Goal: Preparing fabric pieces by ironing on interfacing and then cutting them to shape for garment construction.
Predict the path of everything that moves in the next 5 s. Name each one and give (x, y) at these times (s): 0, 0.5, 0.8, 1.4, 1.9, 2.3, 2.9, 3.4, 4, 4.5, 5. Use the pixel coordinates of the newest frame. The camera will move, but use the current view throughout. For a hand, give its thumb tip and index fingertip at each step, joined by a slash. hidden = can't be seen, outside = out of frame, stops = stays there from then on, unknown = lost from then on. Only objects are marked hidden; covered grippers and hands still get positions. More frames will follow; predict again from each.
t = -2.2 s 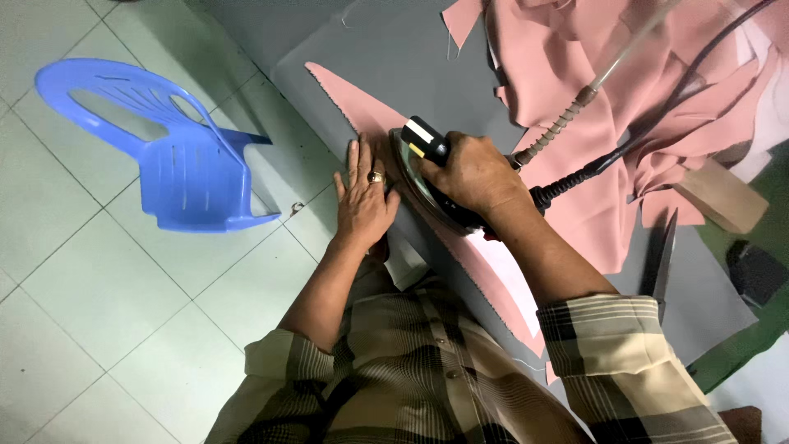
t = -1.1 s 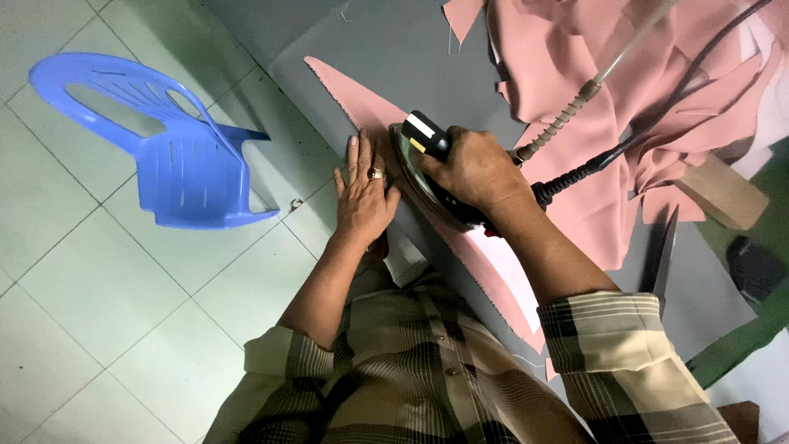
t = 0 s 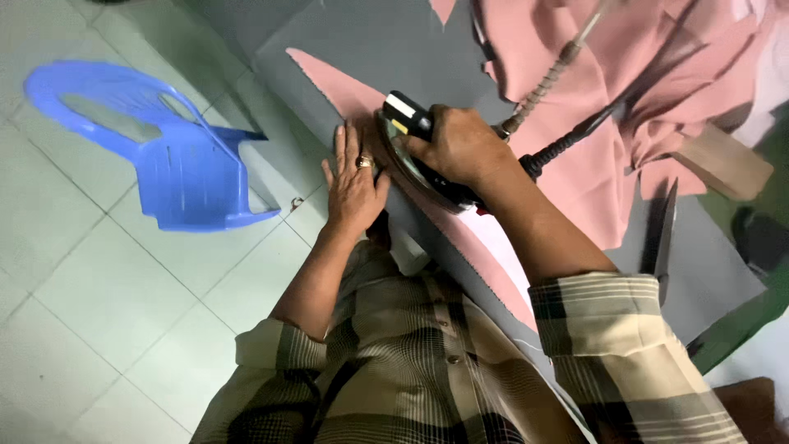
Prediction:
black steam iron: (429, 157) (528, 263) (529, 260) (485, 198) (451, 165) (467, 168) (579, 228) (596, 243) (549, 192) (483, 158) (452, 143)
left hand: (387, 174)/(368, 136) (396, 151)/(392, 112) (399, 149)/(391, 104) (390, 143)/(383, 99) (383, 137)/(374, 95) (418, 156)/(405, 113) (462, 215)/(467, 170) (456, 206)/(461, 159) (414, 153)/(415, 104) (378, 131)/(372, 82) outside
right hand: (409, 139)/(431, 132) (500, 265)/(526, 256) (523, 262)/(538, 268) (466, 196)/(494, 208) (429, 158)/(462, 172) (444, 143)/(467, 166) (558, 201)/(567, 218) (577, 201)/(577, 221) (526, 196)/(549, 200) (452, 164)/(480, 165) (402, 132)/(442, 153)

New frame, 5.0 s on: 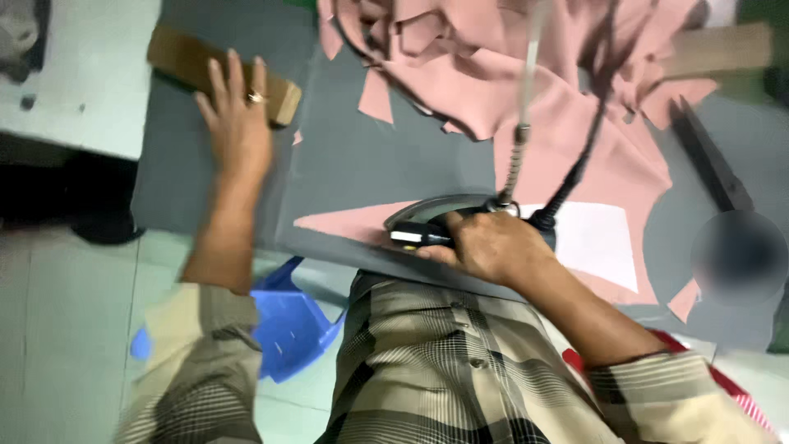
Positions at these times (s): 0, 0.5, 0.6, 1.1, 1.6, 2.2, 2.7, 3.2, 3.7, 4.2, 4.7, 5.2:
black steam iron: (461, 228) (440, 225) (463, 229) (612, 244) (664, 273) (667, 265) (652, 216) (602, 209) (531, 231) (502, 240) (492, 240) (483, 243)
wooden pressing block: (224, 75) (318, 115) (324, 123) (500, 252) (555, 213) (548, 220) (490, 225) (429, 232) (398, 215) (380, 215) stops
left hand: (290, 124)/(257, 61) (328, 134)/(332, 86) (335, 138)/(337, 95) (501, 280)/(505, 234) (547, 238)/(546, 223) (540, 245)/(548, 225) (488, 240)/(500, 208) (438, 240)/(439, 205) (417, 222)/(420, 184) (407, 219)/(403, 181) stops
right hand: (419, 253)/(458, 236) (392, 237)/(429, 228) (417, 235)/(450, 229) (592, 222)/(605, 235) (664, 250)/(670, 266) (662, 250)/(671, 263) (632, 217)/(657, 219) (565, 225)/(596, 212) (501, 255)/(523, 234) (468, 264)/(498, 245) (457, 264)/(480, 240) (448, 269)/(476, 244)

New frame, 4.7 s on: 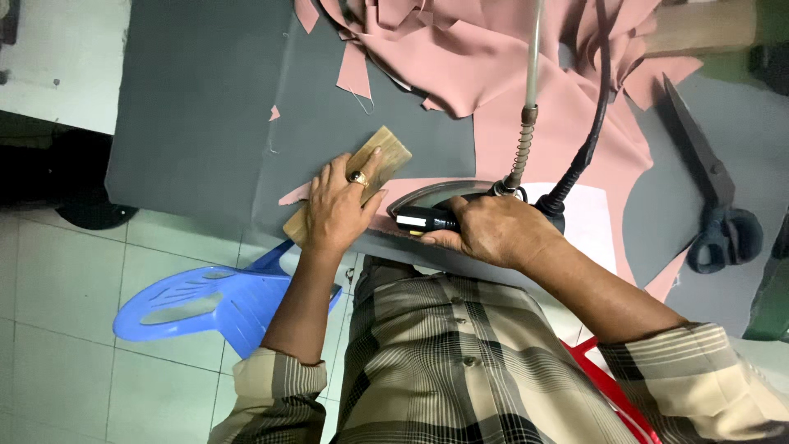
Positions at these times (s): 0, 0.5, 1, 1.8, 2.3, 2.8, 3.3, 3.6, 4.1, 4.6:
black steam iron: (465, 213) (456, 216) (442, 222) (432, 228) (439, 232) (447, 232) (521, 215) (565, 216) (606, 236) (647, 308)
wooden pressing block: (348, 185) (347, 185) (346, 184) (348, 185) (349, 184) (347, 184) (350, 183) (376, 179) (461, 209) (551, 188)
left hand: (382, 194)/(379, 155) (384, 195)/(378, 154) (385, 187)/(379, 154) (383, 183)/(381, 152) (384, 183)/(380, 152) (384, 182)/(380, 150) (387, 192)/(381, 151) (410, 196)/(413, 155) (485, 240)/(513, 217) (573, 220)/(609, 198)
right hand: (428, 236)/(454, 214) (418, 241)/(450, 219) (407, 244)/(439, 224) (392, 254)/(427, 231) (403, 260)/(433, 237) (409, 256)/(442, 236) (494, 215)/(529, 218) (553, 199)/(574, 214) (602, 214)/(618, 236) (641, 290)/(644, 316)

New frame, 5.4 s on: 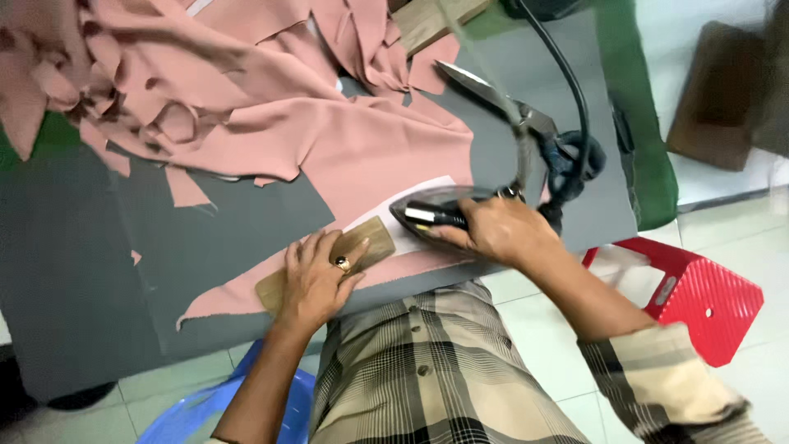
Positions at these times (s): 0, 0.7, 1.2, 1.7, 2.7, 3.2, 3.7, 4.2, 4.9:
black steam iron: (464, 221) (423, 196) (469, 240) (482, 250) (483, 247) (485, 245) (417, 241) (435, 224) (459, 203)
wooden pressing block: (325, 266) (301, 277) (295, 279) (310, 271) (317, 267) (320, 266) (287, 285) (336, 268) (361, 254)
left hand: (362, 277)/(367, 248) (335, 285)/(340, 253) (333, 285)/(336, 255) (348, 275)/(354, 247) (356, 274)/(363, 245) (358, 274)/(364, 244) (324, 291)/(327, 261) (373, 285)/(385, 258) (393, 271)/(412, 242)
right hand: (439, 229)/(468, 222) (392, 208)/(431, 193) (456, 265)/(483, 243) (471, 277)/(491, 250) (469, 272)/(496, 252) (469, 263)/(496, 246) (384, 252)/(416, 241) (411, 204)/(443, 214) (438, 181)/(473, 195)

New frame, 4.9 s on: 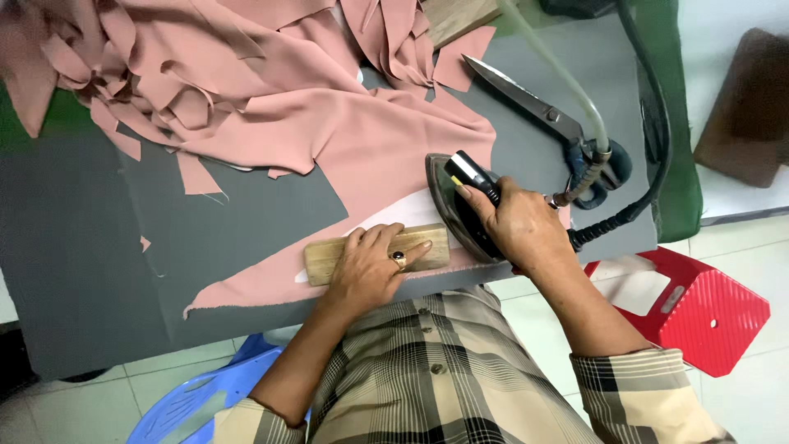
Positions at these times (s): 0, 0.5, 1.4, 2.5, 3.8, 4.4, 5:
black steam iron: (483, 210) (475, 202) (415, 204) (463, 277) (470, 240) (466, 210) (523, 249)
wooden pressing block: (376, 254) (371, 256) (290, 286) (362, 242) (317, 266) (399, 269) (358, 269)
left hand: (408, 274)/(430, 246) (406, 272)/(424, 243) (328, 291)/(329, 258) (398, 255)/(410, 222) (355, 273)/(346, 228) (431, 289)/(439, 256) (398, 267)/(383, 226)
right hand: (464, 188)/(497, 202) (452, 195)/(485, 193) (376, 221)/(412, 198) (439, 310)/(471, 289) (447, 244)/(478, 235) (442, 206)/(474, 197) (506, 275)/(529, 251)

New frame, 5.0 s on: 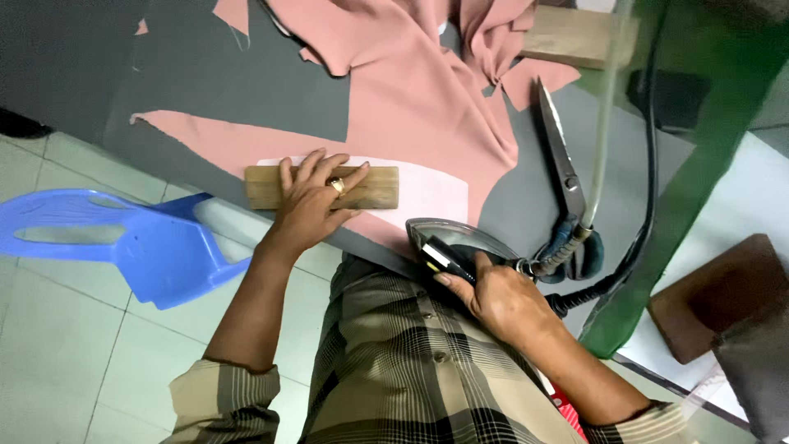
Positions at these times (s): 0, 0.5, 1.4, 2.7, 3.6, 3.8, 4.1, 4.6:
black steam iron: (472, 265) (441, 245) (475, 240) (731, 51) (705, 46) stops
wooden pressing block: (322, 187) (290, 171) (336, 190) (389, 194) (209, 99) hidden hidden hidden
large tailor's scissors: (571, 185) (571, 185) (571, 185) (571, 185) (571, 185) (571, 192) (575, 278) (573, 335)
left hand: (357, 212)/(370, 167) (327, 191)/(332, 147) (362, 221)/(385, 187) (427, 219)/(435, 179) (253, 122)/(250, 63) unknown
right hand: (443, 276)/(475, 274) (411, 258)/(449, 257) (464, 218)/(489, 235) outside (557, 269)/(586, 232) (562, 271)/(589, 225) (593, 342)/(607, 359) (625, 402)/(598, 372)

